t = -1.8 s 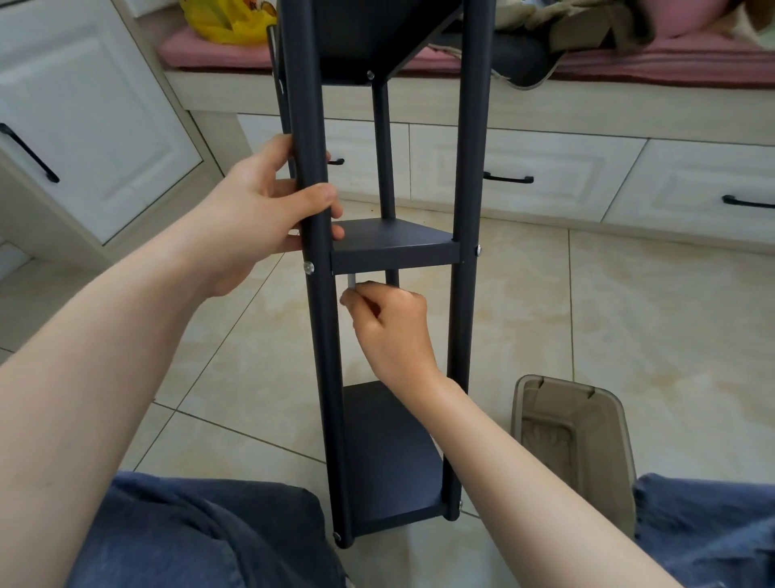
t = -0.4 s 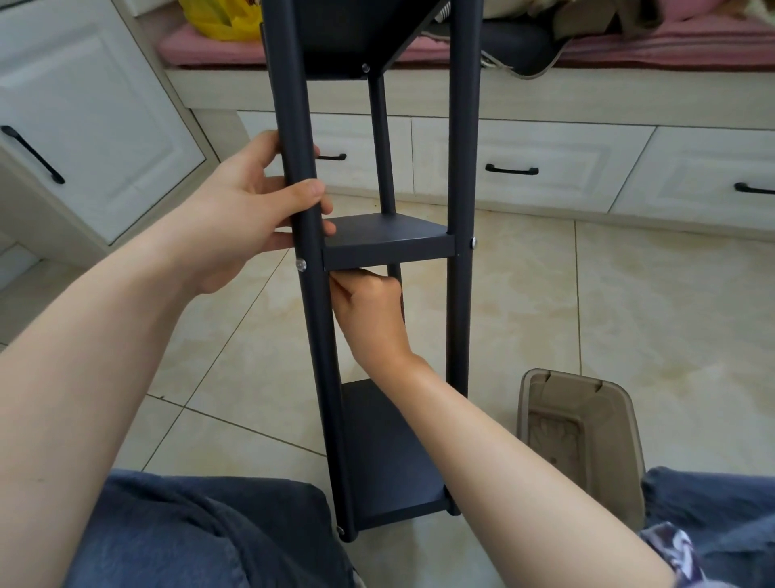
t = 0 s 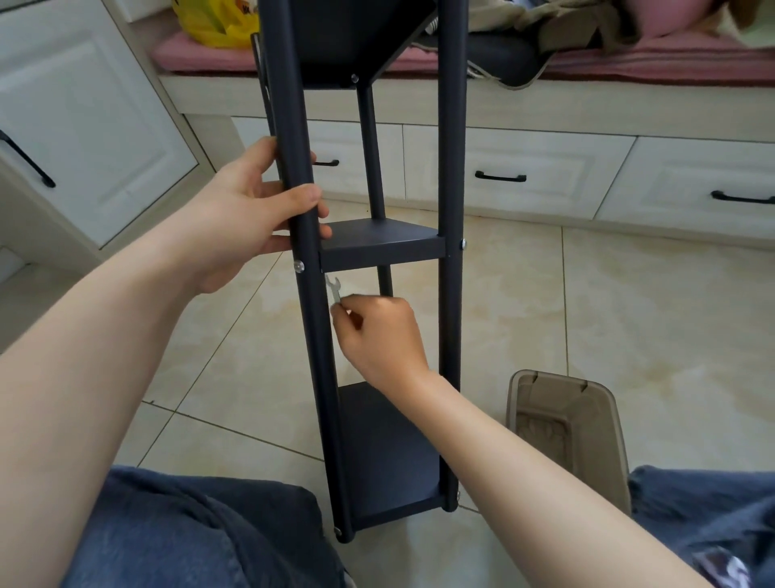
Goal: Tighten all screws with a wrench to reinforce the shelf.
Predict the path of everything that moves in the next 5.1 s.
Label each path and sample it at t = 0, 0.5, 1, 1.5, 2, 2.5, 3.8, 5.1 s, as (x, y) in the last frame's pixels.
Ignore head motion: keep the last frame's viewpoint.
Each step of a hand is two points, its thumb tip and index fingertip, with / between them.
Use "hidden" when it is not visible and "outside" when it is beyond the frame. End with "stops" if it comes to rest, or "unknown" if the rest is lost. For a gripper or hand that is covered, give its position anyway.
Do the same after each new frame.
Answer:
black three-tier metal shelf: (374, 238) (360, 251) (382, 251) (412, 259) (409, 248) (397, 257) (394, 246) (361, 235)
small silver wrench: (337, 297) (371, 257) (475, 176) (505, 116) (481, 89) (455, 71) (428, 164) (314, 289)
left hand: (314, 187)/(317, 161) (320, 199)/(321, 162) (349, 228)/(338, 173) (373, 244)/(366, 187) (342, 231)/(336, 184) (321, 228)/(308, 189) (380, 211)/(370, 153) (295, 192)/(292, 140)
right hand: (338, 304)/(339, 326) (376, 265)/(402, 303) (466, 196)/(464, 216) (483, 139)/(475, 146) (465, 118)/(455, 129) (443, 106)/(428, 116) (423, 183)/(410, 201) (317, 297)/(305, 314)

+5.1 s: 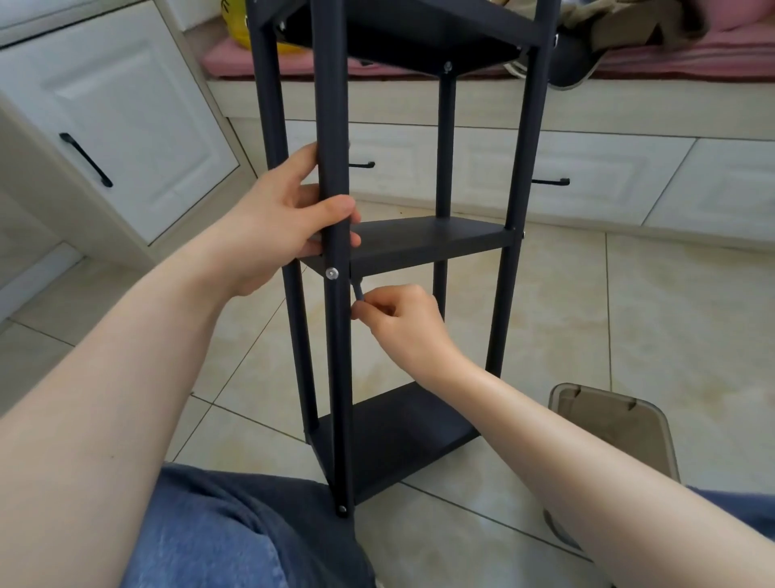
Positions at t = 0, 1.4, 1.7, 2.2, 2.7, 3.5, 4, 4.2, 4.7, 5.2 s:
black three-tier metal shelf: (409, 241) (414, 237) (406, 236) (399, 237) (398, 237) (397, 237) (392, 238) (394, 238) (398, 237) (401, 238)
small silver wrench: (358, 293) (358, 282) (352, 286) (341, 292) (341, 287) (335, 280) (337, 286) (340, 290) (343, 286) (336, 282)
left hand: (347, 197)/(345, 144) (353, 195)/(357, 154) (336, 193)/(343, 157) (319, 198)/(329, 158) (321, 199)/(330, 157) (323, 199)/(330, 157) (317, 202)/(323, 158) (318, 201)/(326, 160) (324, 199)/(331, 155) (327, 197)/(334, 155)
right hand: (360, 301)/(349, 318) (359, 287)/(350, 293) (344, 281)/(333, 280) (341, 300)/(334, 320) (344, 295)/(343, 320) (333, 282)/(326, 294) (335, 289)/(332, 310) (342, 298)/(344, 323) (346, 294)/(343, 313) (337, 288)/(334, 311)

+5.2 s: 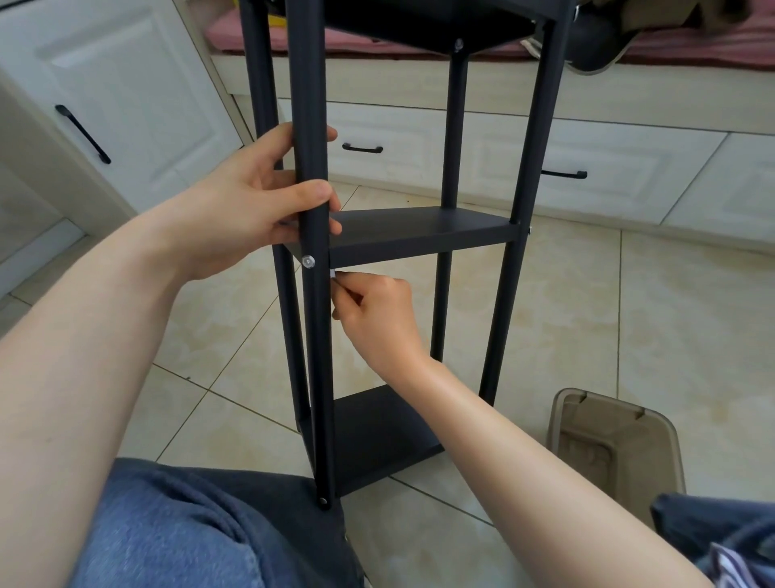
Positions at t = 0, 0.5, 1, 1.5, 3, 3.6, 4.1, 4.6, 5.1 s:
black three-tier metal shelf: (404, 232) (401, 232) (406, 235) (410, 248) (430, 232) (431, 262) (443, 266) (456, 282) (469, 285)
small silver wrench: (334, 275) (354, 285) (373, 294) (499, 247) (616, 66) (577, 68) (557, 61) (465, 61) (466, 45)
left hand: (325, 183)/(334, 136) (326, 186)/(335, 138) (331, 186)/(341, 139) (343, 217)/(341, 184) (293, 187)/(277, 171) (291, 215)/(273, 194) (312, 194)/(275, 120) (477, 188)/(474, 162) (475, 168)/(485, 144)
right hand: (335, 282)/(331, 306) (332, 275)/(327, 275) (374, 304)/(372, 315) (498, 258)/(494, 278) (591, 109)/(583, 127) (555, 116)/(540, 136) (543, 108)/(518, 124) (470, 101)/(442, 125) (467, 89)/(442, 107)

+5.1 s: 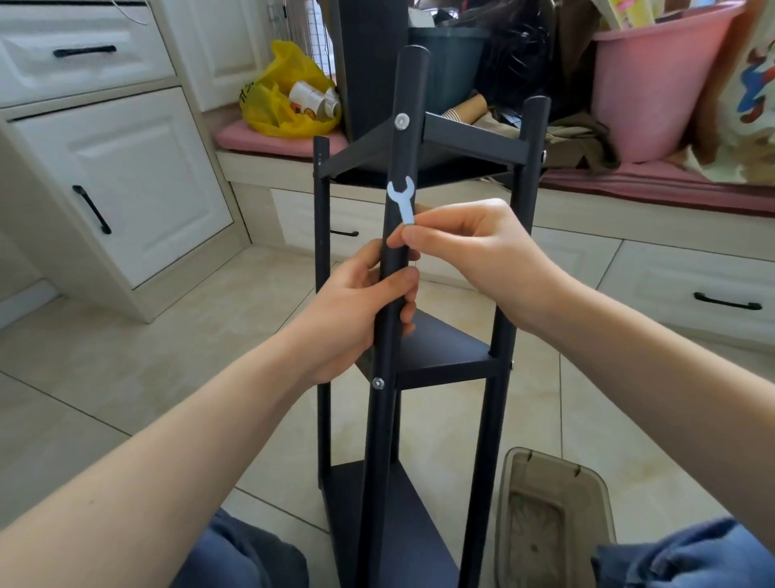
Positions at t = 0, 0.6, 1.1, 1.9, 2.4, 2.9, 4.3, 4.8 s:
black three-tier metal shelf: (412, 349) (399, 339) (388, 329) stops
small silver wrench: (406, 210) (431, 343) (385, 387) (362, 361) (370, 361) (359, 359) (366, 366) (361, 361)
left hand: (416, 273)/(422, 258) (387, 250)/(395, 240) (371, 248)/(378, 226) (365, 241)/(367, 223) (363, 243)/(365, 216) stops
right hand: (407, 232)/(393, 239) (431, 361)/(444, 383) (387, 396)/(386, 417) (365, 369)/(360, 391) (372, 371)/(365, 395) (360, 362)/(359, 393) stops

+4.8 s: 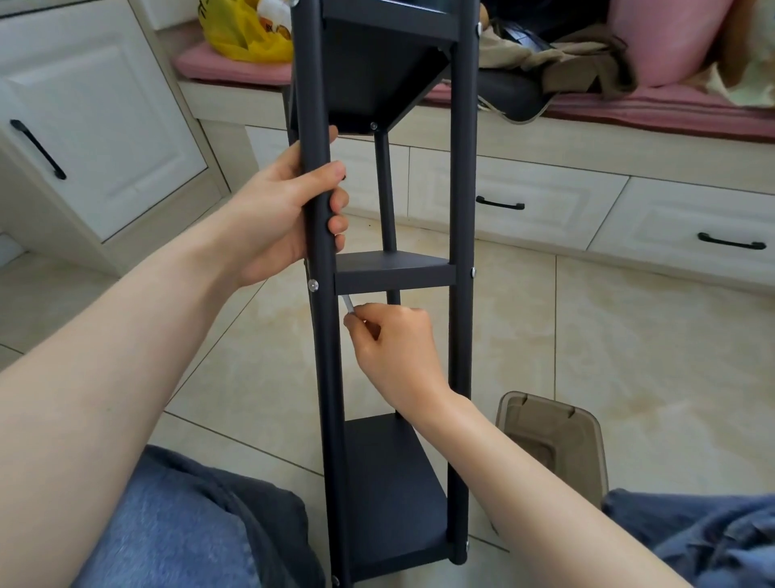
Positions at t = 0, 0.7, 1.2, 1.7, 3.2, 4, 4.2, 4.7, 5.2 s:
black three-tier metal shelf: (381, 268) (382, 269) (376, 269) (378, 269) (379, 268) (388, 270) (389, 270) (394, 274) (410, 278)
small silver wrench: (350, 307) (345, 302) (345, 307) (346, 312) (335, 299) (362, 313) (381, 325) (492, 245) (497, 164)
left hand: (344, 169)/(348, 134) (344, 170)/(347, 136) (332, 170)/(335, 137) (334, 172)/(335, 136) (335, 170)/(338, 135) (346, 172)/(351, 136) (351, 171)/(356, 134) (355, 178)/(359, 135) (378, 204)/(378, 140)
right hand: (352, 313)/(350, 340) (347, 306)/(345, 332) (329, 298)/(321, 303) (344, 319)/(348, 344) (333, 303)/(327, 319) (360, 323)/(356, 338) (388, 335)/(387, 359) (484, 263)/(480, 275) (483, 188)/(474, 196)

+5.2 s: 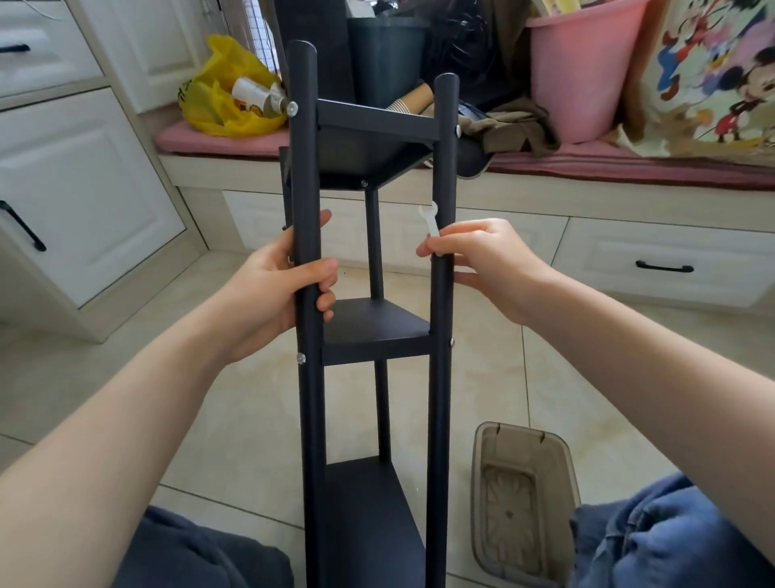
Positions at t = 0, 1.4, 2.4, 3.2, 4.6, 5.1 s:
black three-tier metal shelf: (369, 325) (370, 330) (372, 323) (351, 323) (359, 320) (362, 317)
small silver wrench: (432, 227) (393, 192) (420, 265) (341, 370) hidden (330, 358)
left hand: (337, 265)/(334, 213) (298, 254)/(266, 185) (372, 262)/(371, 264) (338, 254)/(329, 261) stops
right hand: (424, 246)/(418, 253) (388, 215)/(376, 222) (415, 281)/(408, 292) (338, 380)/(329, 383) (319, 360)/(313, 369) (329, 368)/(331, 393)

